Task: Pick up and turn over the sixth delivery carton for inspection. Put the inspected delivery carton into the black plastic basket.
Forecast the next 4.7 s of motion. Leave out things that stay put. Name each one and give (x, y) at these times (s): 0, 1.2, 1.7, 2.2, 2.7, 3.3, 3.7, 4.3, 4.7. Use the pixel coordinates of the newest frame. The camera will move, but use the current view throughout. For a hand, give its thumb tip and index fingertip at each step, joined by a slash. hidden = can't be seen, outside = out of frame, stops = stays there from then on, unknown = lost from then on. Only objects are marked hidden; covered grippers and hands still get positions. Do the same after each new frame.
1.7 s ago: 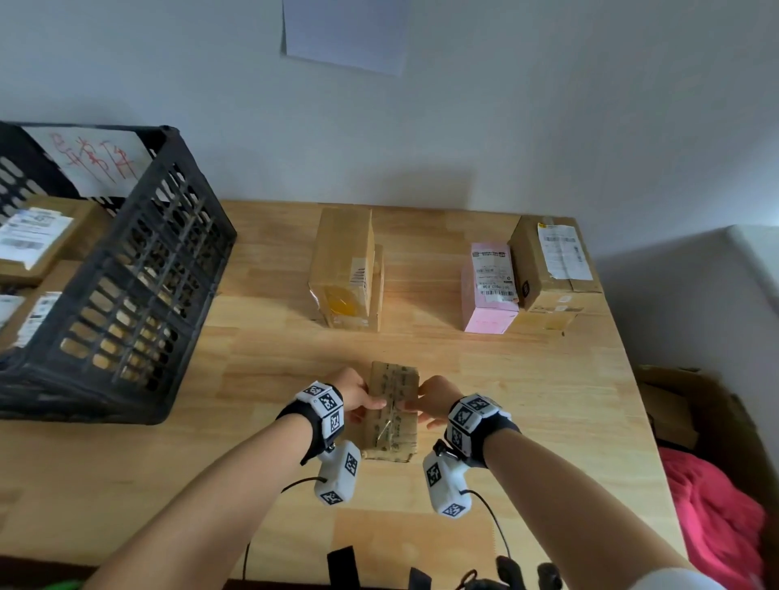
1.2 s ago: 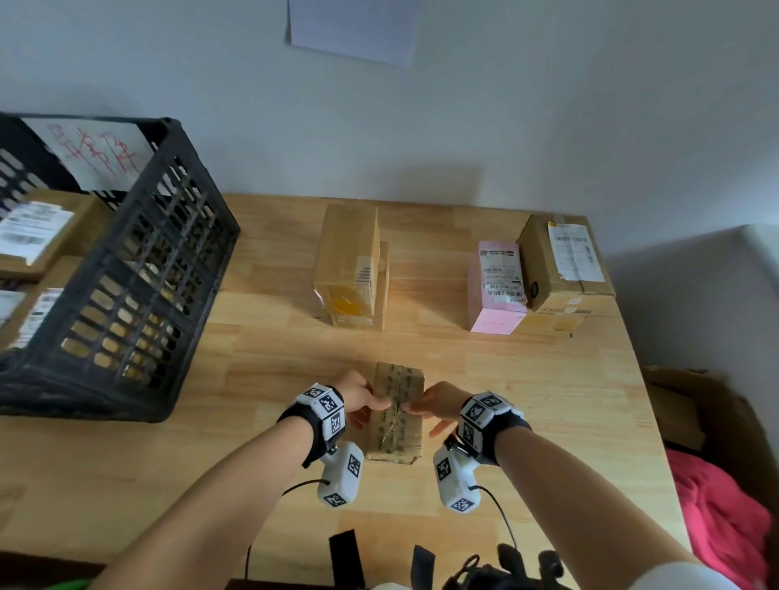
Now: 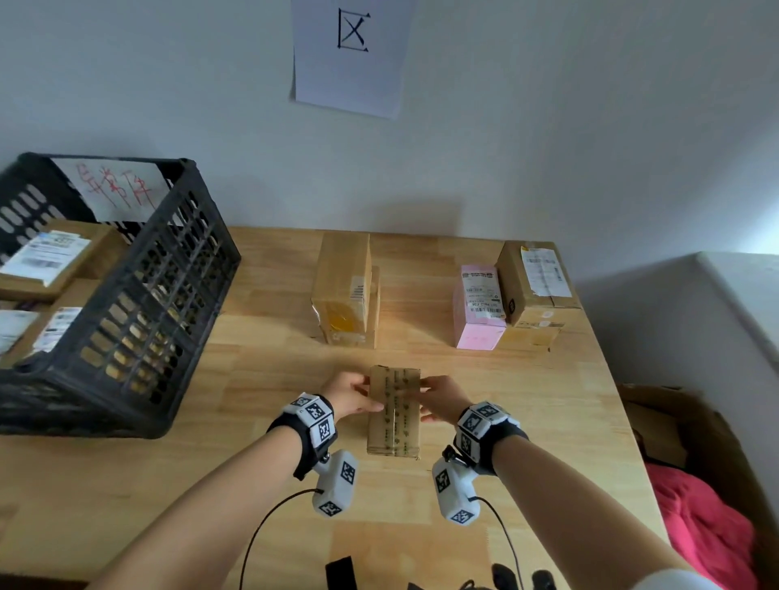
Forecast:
small cardboard carton with printed tape: (394, 411) (381, 433) (369, 447) (357, 434) (344, 422) (268, 382) (167, 272) (61, 255) (23, 174)
left hand: (384, 414)/(378, 393) (349, 425)/(351, 400) (363, 429)/(353, 426) (363, 407)/(335, 401) (341, 400)/(321, 390) (252, 361)/(245, 349) (124, 318)/(104, 220) outside/(40, 223) outside/(6, 195)
right hand: (399, 391)/(409, 390) (411, 406)/(403, 408) (403, 436)/(377, 416) (383, 416)/(362, 408) (345, 396)/(367, 362) (294, 326)/(289, 357) (190, 219)/(176, 260) (68, 209)/(87, 209) (69, 167)/(79, 176)

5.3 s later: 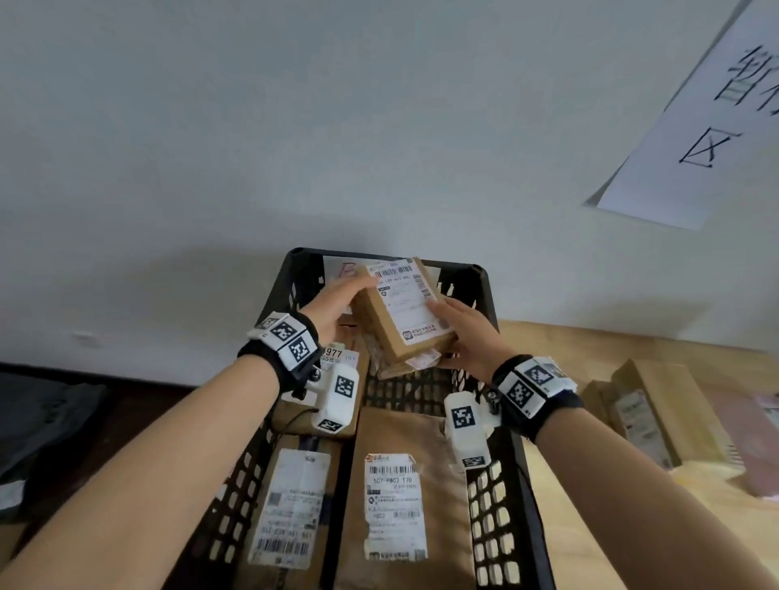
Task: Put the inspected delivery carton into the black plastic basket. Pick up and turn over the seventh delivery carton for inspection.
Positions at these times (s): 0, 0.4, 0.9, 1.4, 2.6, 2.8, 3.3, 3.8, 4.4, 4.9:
small cardboard carton with printed tape: (403, 315) (409, 349) (402, 377) (389, 378) (405, 382) (405, 382) (405, 382) (405, 382) (405, 382) hidden
cardboard carton with yellow tape: (673, 416) (673, 416) (673, 416) (673, 416) (673, 416) (673, 416) (673, 416) (673, 416) (713, 457) outside
left hand: (379, 282)/(379, 291) (396, 322)/(404, 327) (404, 346)/(404, 360) (403, 347)/(406, 362) (383, 359)/(380, 360) (423, 367)/(432, 378) (715, 448)/(708, 449) (674, 437)/(653, 430) (753, 485)/(753, 469) outside/(757, 530)
right hand: (428, 303)/(420, 300) (428, 350)/(418, 342) (412, 384)/(413, 381) (404, 381)/(396, 373) (441, 340)/(436, 355) (503, 341)/(475, 354) outside outside/(770, 454) (778, 469)/(747, 465) outside

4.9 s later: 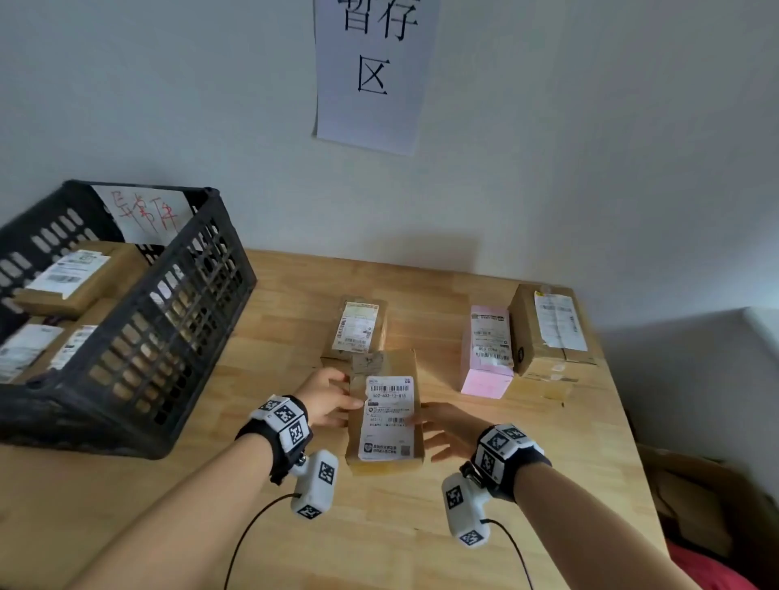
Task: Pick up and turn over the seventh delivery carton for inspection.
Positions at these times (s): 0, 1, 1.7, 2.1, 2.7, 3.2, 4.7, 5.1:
cardboard carton with yellow tape: (386, 411) (386, 460) (385, 460) (385, 456) (379, 449) (382, 424) (387, 433) (380, 441)
left hand: (358, 409)/(346, 380) (376, 411)/(360, 417) (370, 409)/(359, 422) (346, 413)/(369, 404) (352, 384)/(356, 386) (367, 391)/(354, 396) (375, 399)/(358, 421) (372, 432)/(346, 417)
right hand: (396, 425)/(402, 420) (386, 423)/(404, 422) (389, 422)/(410, 421) (393, 420)/(411, 425) (385, 410)/(397, 422) (392, 380)/(406, 400) (402, 399)/(406, 415) (392, 424)/(414, 424)

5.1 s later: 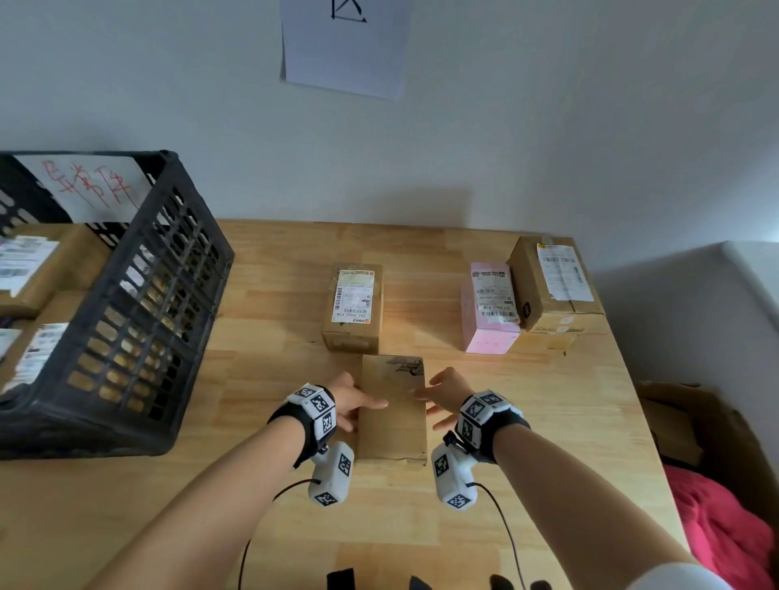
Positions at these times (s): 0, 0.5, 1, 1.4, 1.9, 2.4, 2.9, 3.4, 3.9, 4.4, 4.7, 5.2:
cardboard carton with yellow tape: (393, 409) (391, 407) (392, 408) (391, 412) (403, 378) (391, 390) (390, 399) (428, 406) (423, 403) (425, 403) (424, 403) (432, 355)
left hand: (389, 404)/(358, 390) (392, 398)/(364, 390) (387, 400)/(357, 387) (389, 400)/(356, 387) (388, 328)/(357, 342) (392, 376)/(379, 375) (390, 378)/(368, 375) (434, 389)/(412, 383) (422, 407)/(400, 401) (422, 410)/(393, 393) (425, 408)/(391, 394) (395, 327)/(399, 345)
right hand: (408, 393)/(429, 390) (412, 369)/(418, 385) (419, 369)/(420, 378) (407, 372)/(414, 397) (431, 330)/(438, 361) (401, 370)/(420, 381) (403, 366)/(420, 362) (440, 381)/(451, 386) (424, 406)/(451, 408) (427, 408)/(448, 403) (420, 406)/(447, 403) (476, 368)/(462, 355)

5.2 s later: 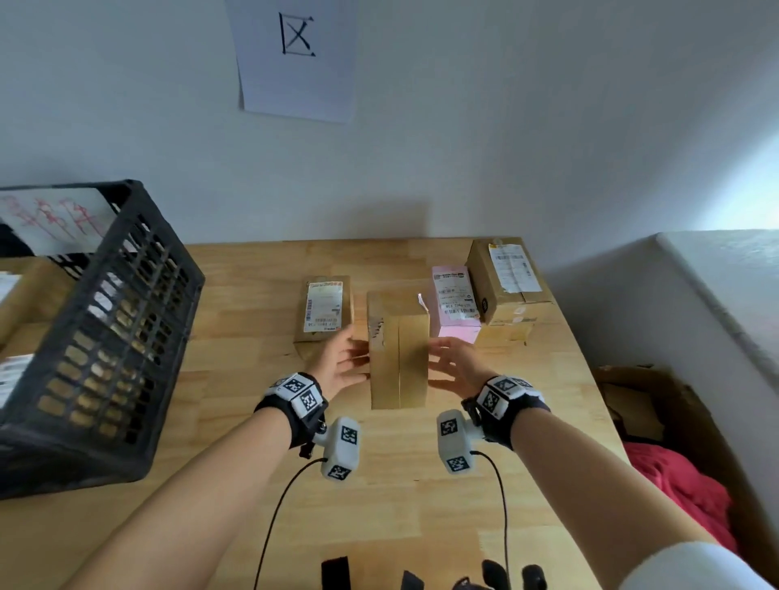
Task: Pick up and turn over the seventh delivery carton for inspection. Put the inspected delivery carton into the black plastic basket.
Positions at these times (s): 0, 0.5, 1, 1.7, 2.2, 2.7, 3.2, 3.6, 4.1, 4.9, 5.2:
cardboard carton with yellow tape: (398, 350) (395, 382) (392, 416) (390, 425) (390, 426) (363, 386) (400, 303) (448, 256) (450, 266) (443, 270) (371, 251)
left hand: (360, 327)/(366, 344) (363, 332)/(372, 354) (386, 403)/(362, 405) (384, 412)/(365, 410) (382, 409)/(371, 413) (387, 381)/(317, 340) (385, 284)/(379, 284) (425, 233)/(430, 253) (427, 239)/(437, 256) (423, 239)/(428, 256) (343, 226)/(352, 244)
right hand: (439, 359)/(426, 348) (430, 343)/(426, 346) (395, 397)/(415, 385) (393, 410)/(412, 403) (396, 404)/(414, 416) (396, 359)/(388, 366) (434, 287)/(426, 304) (474, 234)/(463, 248) (476, 249)/(467, 253) (468, 252)/(465, 249) (387, 232)/(383, 250)

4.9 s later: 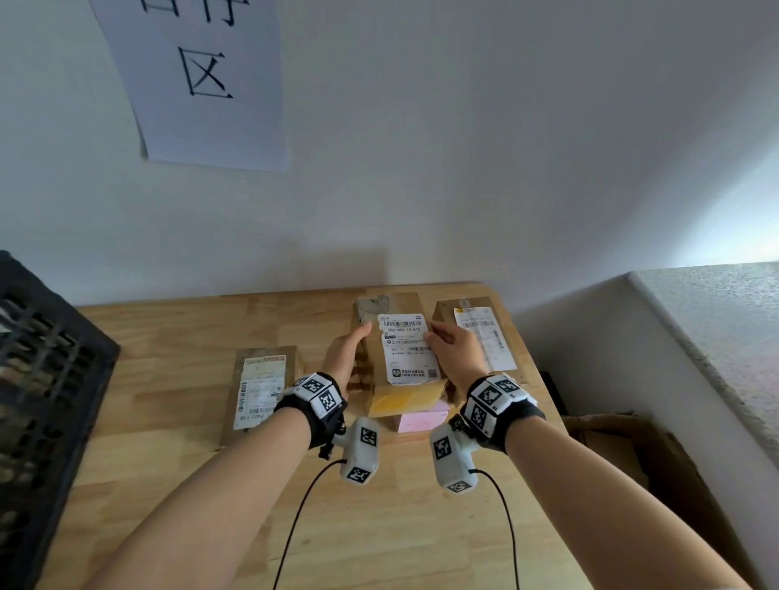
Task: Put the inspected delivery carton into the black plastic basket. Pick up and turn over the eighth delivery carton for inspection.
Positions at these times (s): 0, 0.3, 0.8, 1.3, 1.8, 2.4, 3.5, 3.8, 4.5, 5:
cardboard carton with yellow tape: (399, 354) (305, 346) outside outside outside outside outside outside outside outside
left hand: (373, 320)/(380, 337) (265, 319)/(280, 337) outside outside outside outside outside outside outside (54, 478)/(74, 470)
right hand: (428, 332)/(425, 324) (324, 322)/(322, 338) (20, 342)/(44, 352) outside outside outside outside outside outside (213, 449)/(205, 454)

